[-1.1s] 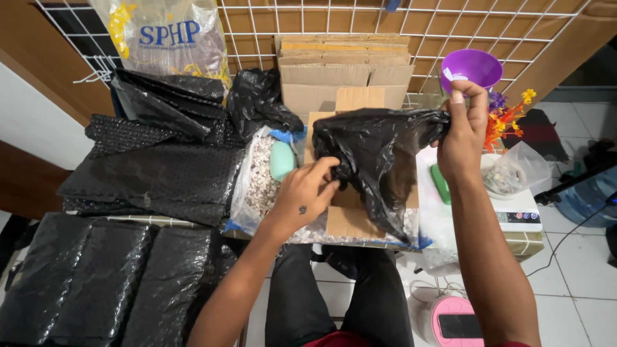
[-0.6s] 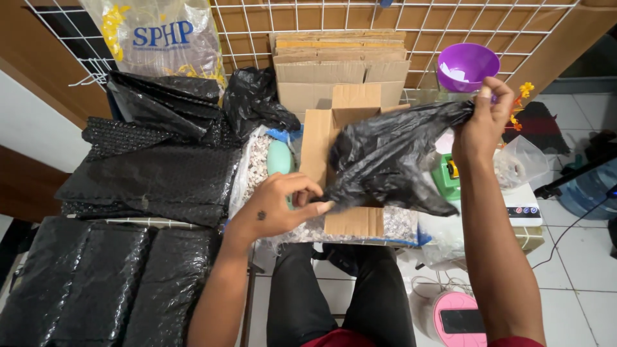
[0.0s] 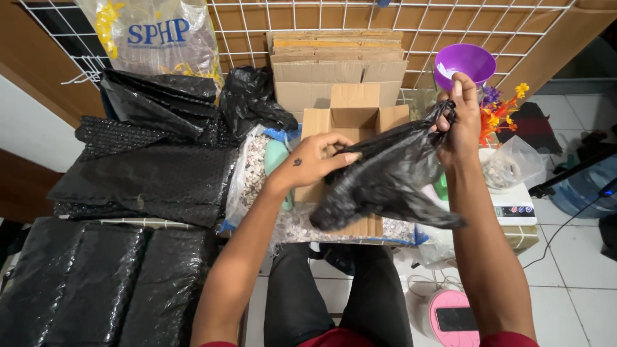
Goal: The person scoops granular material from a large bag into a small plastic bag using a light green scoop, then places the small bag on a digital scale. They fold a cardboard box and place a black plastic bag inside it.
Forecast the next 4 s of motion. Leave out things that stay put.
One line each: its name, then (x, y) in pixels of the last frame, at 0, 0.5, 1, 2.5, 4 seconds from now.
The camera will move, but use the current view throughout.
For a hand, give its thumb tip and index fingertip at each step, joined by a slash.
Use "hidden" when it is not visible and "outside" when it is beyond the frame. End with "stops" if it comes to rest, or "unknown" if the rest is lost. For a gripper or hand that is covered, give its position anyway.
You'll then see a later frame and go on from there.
black plastic bag: (386, 176) (351, 170) (372, 181) (350, 177) (359, 175)
left hand: (357, 160)/(357, 147) (322, 129)/(323, 132) (329, 188)/(331, 157) (283, 143)/(293, 141) (298, 152)/(303, 144)
right hand: (459, 85)/(457, 76) (468, 86)/(431, 115) (465, 88)/(441, 114) (444, 87)/(435, 114) (463, 85)/(452, 105)

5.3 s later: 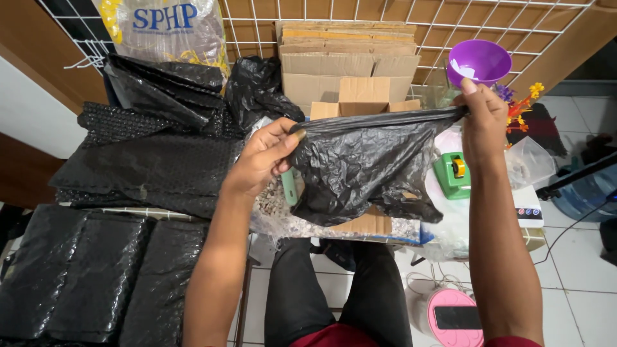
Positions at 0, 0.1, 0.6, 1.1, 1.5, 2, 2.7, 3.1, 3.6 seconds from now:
black plastic bag: (364, 166) (365, 164) (353, 124) (363, 121) (366, 121) (372, 134) (374, 131) (389, 142) (384, 149)
left hand: (298, 137)/(299, 138) (300, 139)/(302, 141) (305, 129)/(295, 99) (308, 161)/(306, 142) (280, 150)/(286, 147) (295, 149)/(290, 158) (287, 149)/(291, 145) (318, 166)/(323, 162) (328, 182)/(334, 186)
right hand: (466, 84)/(458, 105) (468, 85)/(464, 108) (419, 149)/(427, 130) (423, 157)/(418, 139) (455, 165)/(444, 152) (449, 167)/(454, 162) (464, 188)/(469, 187) (444, 104)/(442, 97) (346, 79)/(360, 79)

